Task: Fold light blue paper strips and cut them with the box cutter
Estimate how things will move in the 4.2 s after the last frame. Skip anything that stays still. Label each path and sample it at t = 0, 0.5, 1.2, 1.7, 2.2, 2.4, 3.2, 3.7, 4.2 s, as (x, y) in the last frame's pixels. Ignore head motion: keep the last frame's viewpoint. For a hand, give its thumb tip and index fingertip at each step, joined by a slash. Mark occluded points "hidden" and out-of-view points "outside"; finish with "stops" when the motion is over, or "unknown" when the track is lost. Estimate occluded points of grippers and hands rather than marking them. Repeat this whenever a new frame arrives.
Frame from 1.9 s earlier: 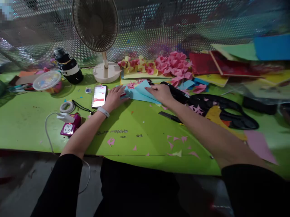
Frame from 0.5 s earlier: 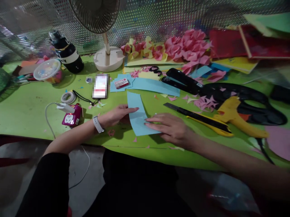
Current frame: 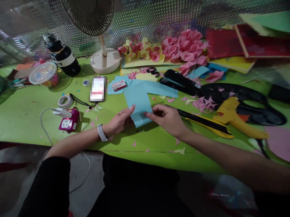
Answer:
left hand: (137, 108)/(140, 111) (145, 123)/(142, 113) (141, 116)/(134, 106) (141, 119)/(134, 104) (141, 120)/(134, 107) (141, 118)/(133, 106) (133, 114)/(129, 102) (132, 113)/(128, 100) (135, 135)/(137, 125)
right hand: (143, 114)/(150, 117) (147, 112)/(149, 114) (146, 112)/(152, 118) (146, 114)/(152, 119) (146, 114)/(152, 119) (146, 114)/(152, 119) (140, 141)/(136, 119) (140, 142)/(135, 119) (138, 143)/(136, 119)

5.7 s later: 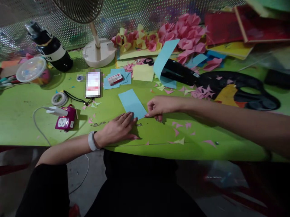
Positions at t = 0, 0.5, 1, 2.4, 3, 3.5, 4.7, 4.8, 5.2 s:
light blue paper strip: (132, 104) (138, 102) (138, 101) (140, 104) stops
yellow and black box cutter: hidden hidden hidden (185, 103) (182, 111) (183, 112) (179, 118) (177, 118) (173, 118)
left hand: (137, 139)/(136, 119) (131, 124)/(133, 116) (142, 118)/(131, 123) (137, 114)/(135, 105) (137, 115)/(136, 102) (137, 119)/(144, 108) (137, 115)/(144, 108) stops
right hand: (141, 121)/(151, 116) (139, 119)/(153, 115) (139, 118)/(153, 115) (178, 105)/(171, 102) (173, 112)/(165, 110) (177, 114)/(165, 111) (174, 121)/(163, 117) (173, 121)/(163, 118) (172, 123)/(162, 119)

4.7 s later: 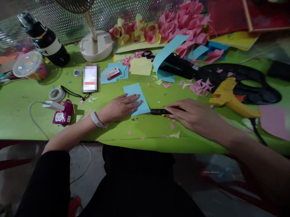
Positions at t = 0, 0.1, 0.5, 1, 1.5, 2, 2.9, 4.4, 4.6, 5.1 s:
light blue paper strip: (137, 99) (136, 99) (137, 99) (137, 99) (138, 100) (137, 100) (135, 105) (135, 105) (134, 105) (136, 90)
yellow and black box cutter: (174, 112) (172, 112) (168, 112) (167, 113) (165, 116) (162, 121) (196, 107) stops
left hand: (133, 110)/(141, 103) (133, 110)/(141, 103) (133, 111)/(142, 103) (134, 111)/(142, 104) (134, 112)/(142, 104) (134, 112)/(142, 105) (115, 83)/(112, 67) (120, 78)/(118, 67) (130, 82)/(130, 72) (137, 80)/(135, 82)
right hand: (170, 115)/(160, 112) (169, 115)/(159, 112) (167, 117)/(159, 113) (167, 117)/(157, 115) (165, 119)/(155, 117) (165, 123)/(154, 122) (136, 115)/(143, 111) (139, 96)/(143, 92) (137, 92)/(142, 87) (149, 91)/(135, 90)

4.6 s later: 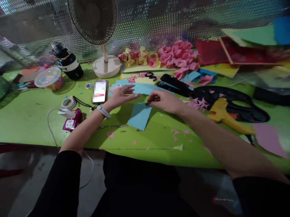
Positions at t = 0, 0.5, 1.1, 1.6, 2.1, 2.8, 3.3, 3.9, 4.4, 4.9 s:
light blue paper strip: (140, 116) (142, 103) (148, 101) (148, 102) (148, 103) (151, 107) (141, 111) stops
left hand: (137, 96)/(136, 87) (143, 94)/(141, 96) (146, 101)/(147, 102) (148, 103)/(149, 105) (148, 103)/(147, 107) (148, 103)/(144, 102) (139, 108)/(136, 109) (139, 111)/(139, 111) (143, 138)/(140, 118) (144, 141)/(142, 118)
right hand: (143, 105)/(148, 101) (154, 105)/(142, 103) (152, 104)/(155, 108) (151, 105)/(153, 109) (152, 104)/(156, 106) (153, 101)/(158, 105) (145, 125)/(139, 108) (142, 136)/(135, 115) (150, 134)/(143, 114) (139, 122)/(148, 121)

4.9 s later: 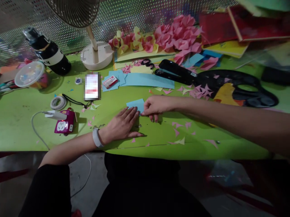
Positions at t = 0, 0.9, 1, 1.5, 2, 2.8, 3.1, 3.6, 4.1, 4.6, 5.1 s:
light blue paper strip: (136, 106) (139, 106) (139, 107) (136, 108) (140, 109) (140, 111) (142, 112) (143, 107) stops
yellow and black box cutter: hidden hidden hidden hidden (197, 107) (186, 113) (184, 113) (182, 112) (181, 114) (173, 119) (169, 118)
left hand: (143, 138)/(139, 112) (142, 115)/(131, 123) (145, 116)/(134, 124) (128, 113)/(118, 118) (136, 110)/(130, 106) (137, 109)/(132, 106) (136, 116)/(144, 106) (138, 114)/(144, 104) (138, 110)/(143, 98) stops
right hand: (137, 118)/(146, 116) (140, 119)/(152, 115) (140, 120)/(152, 115) (140, 119)/(151, 115) (182, 107)/(185, 107) (178, 115)/(169, 114) (175, 116)/(166, 112) (175, 114)/(164, 111) (174, 119)/(163, 113) (170, 121)/(159, 116) (165, 120)/(154, 116)

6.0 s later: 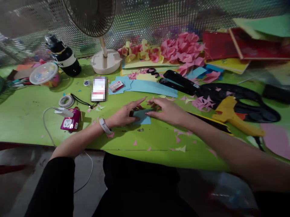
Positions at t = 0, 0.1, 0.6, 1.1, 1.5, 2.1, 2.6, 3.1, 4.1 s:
light blue paper strip: (142, 117) (140, 114) (128, 87) (123, 83) stops
light blue paper strip: (154, 87) (154, 87) (154, 87) (154, 87) (146, 86) (148, 82) (145, 85) (149, 72) (149, 100)
left hand: (137, 118)/(146, 94) (136, 114)/(140, 90) (115, 85)/(114, 76) (114, 87)/(114, 81) (116, 89)/(116, 86) (123, 89)/(123, 87) (123, 89)/(123, 89) (131, 87)/(133, 86) (147, 106)/(146, 103)
right hand: (146, 112)/(146, 107) (140, 110)/(142, 107) (129, 86)/(134, 82) (123, 80)/(126, 77) (152, 91)/(150, 91) (150, 90)/(147, 83) (153, 90)/(148, 85) (151, 81)/(144, 80) (150, 113)/(148, 114)

